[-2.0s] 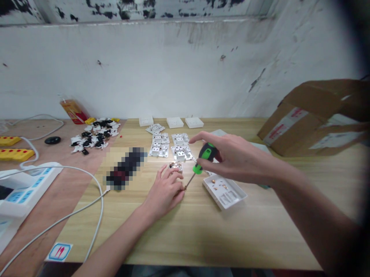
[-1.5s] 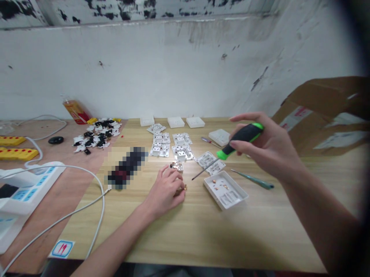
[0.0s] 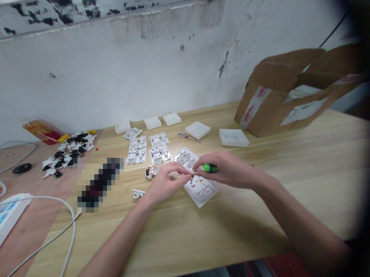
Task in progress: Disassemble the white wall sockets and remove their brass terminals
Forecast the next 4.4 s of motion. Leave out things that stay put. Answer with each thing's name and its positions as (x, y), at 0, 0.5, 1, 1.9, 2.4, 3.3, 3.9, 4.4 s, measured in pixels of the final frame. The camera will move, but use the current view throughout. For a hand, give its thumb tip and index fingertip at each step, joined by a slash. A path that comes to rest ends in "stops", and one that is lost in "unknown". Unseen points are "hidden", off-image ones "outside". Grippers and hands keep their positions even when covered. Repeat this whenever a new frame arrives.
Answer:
left hand: (191, 175)/(192, 177) (189, 175)/(189, 177) (191, 172)/(192, 172) (191, 170)/(192, 172) (190, 169)/(191, 169) (190, 172)/(190, 173) stops

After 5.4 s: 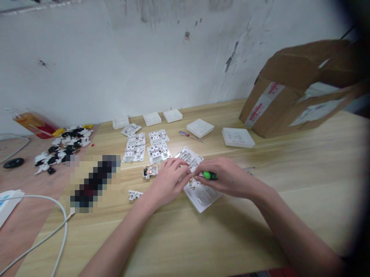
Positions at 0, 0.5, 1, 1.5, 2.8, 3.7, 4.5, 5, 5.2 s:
green and black screwdriver: (209, 175) (212, 172) (211, 171) (213, 171) hidden (194, 165) (177, 164) (175, 165) (161, 167)
left hand: (191, 175)/(192, 176) (146, 175)/(148, 170) (150, 172)/(150, 170) (152, 171)/(152, 171) (161, 186)/(169, 184) (159, 187)/(163, 188) (162, 189)/(161, 190) stops

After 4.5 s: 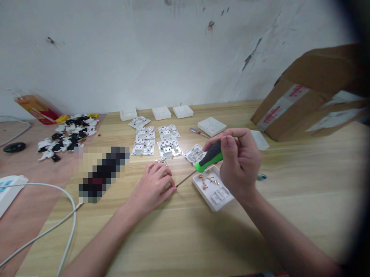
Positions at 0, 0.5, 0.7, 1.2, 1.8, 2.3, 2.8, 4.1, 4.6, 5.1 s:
green and black screwdriver: (205, 162) (204, 163) (193, 164) (188, 162) (187, 161) (183, 159) (183, 161) (187, 159) (188, 160) (189, 155)
right hand: (225, 135)/(222, 140) (219, 140)/(214, 143) (196, 147)/(193, 151) (181, 153)/(186, 153) (182, 150)/(173, 144) (169, 144)/(172, 134) (177, 154)/(160, 143) (184, 149)/(174, 141) (186, 156)/(174, 141) (182, 145)/(182, 131)

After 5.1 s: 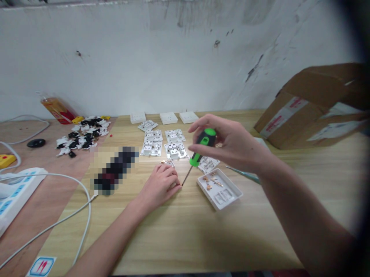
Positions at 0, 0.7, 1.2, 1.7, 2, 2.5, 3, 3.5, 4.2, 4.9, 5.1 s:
green and black screwdriver: (199, 154) (245, 149) (241, 176) (241, 175) (241, 177) (242, 178) stops
small brass terminal: (181, 186) (192, 176) (222, 175) (220, 174) (219, 175) (220, 175) (220, 177) stops
left hand: (182, 185)/(178, 187) (194, 177)/(195, 177) (223, 177)/(222, 176) (222, 173)/(217, 175) (219, 171)/(217, 178) (219, 178)/(219, 178) stops
right hand: (193, 145)/(193, 133) (232, 153)/(225, 149) (226, 180)/(221, 178) (225, 176)/(221, 178) (226, 176)/(222, 179) (227, 177)/(223, 180) (226, 178)/(222, 180) stops

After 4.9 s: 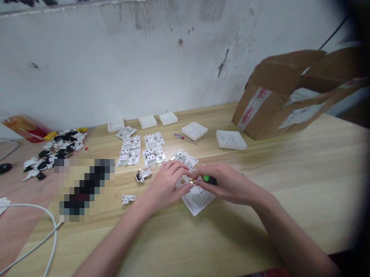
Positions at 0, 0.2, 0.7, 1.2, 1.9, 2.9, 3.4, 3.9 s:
green and black screwdriver: (209, 179) (210, 180) (210, 180) (210, 179) (210, 177) (175, 163) (168, 161) (159, 166)
white socket inner module: (143, 175) (143, 175) (143, 175) (143, 175) (142, 176) (136, 172) stops
left hand: (191, 183)/(192, 179) (191, 183)/(193, 179) (192, 183)/(193, 179) (186, 180)/(187, 180) (139, 171)/(138, 173) (152, 194)/(154, 191) (150, 195)/(152, 190) (151, 193)/(152, 193)
right hand: (194, 182)/(193, 184) (195, 182)/(194, 184) (195, 181)/(193, 184) (196, 182)/(194, 185) (196, 179)/(193, 179) (158, 146)/(160, 121) (165, 143)/(170, 136) (156, 156)/(160, 147)

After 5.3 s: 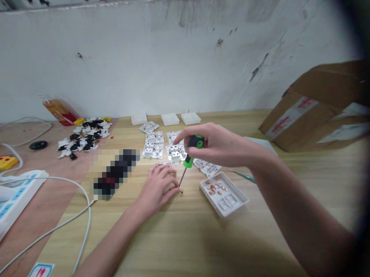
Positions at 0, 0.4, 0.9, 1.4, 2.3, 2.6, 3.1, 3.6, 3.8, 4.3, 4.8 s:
green and black screwdriver: (190, 157) (190, 156) (192, 159) (188, 156) (236, 175) (250, 179) (247, 181) (241, 184) stops
small brass terminal: (180, 190) (180, 190) (180, 189) (180, 190) (212, 169) (226, 175) (225, 181) (221, 183) stops
left hand: (179, 189)/(178, 189) (179, 189)/(178, 189) (180, 189)/(177, 189) (180, 189)/(177, 189) (212, 168)/(209, 170) (225, 174)/(221, 178) (224, 184)/(221, 184) (220, 183)/(218, 186) (220, 187)/(219, 183) (220, 185)/(220, 184) (219, 185)/(218, 184)
right hand: (185, 148)/(175, 144) (183, 140)/(179, 130) (183, 144)/(178, 133) (185, 150)/(173, 137) (218, 176)/(212, 175) (231, 179)/(225, 181) (231, 184)/(222, 181) (227, 184)/(221, 185) stops

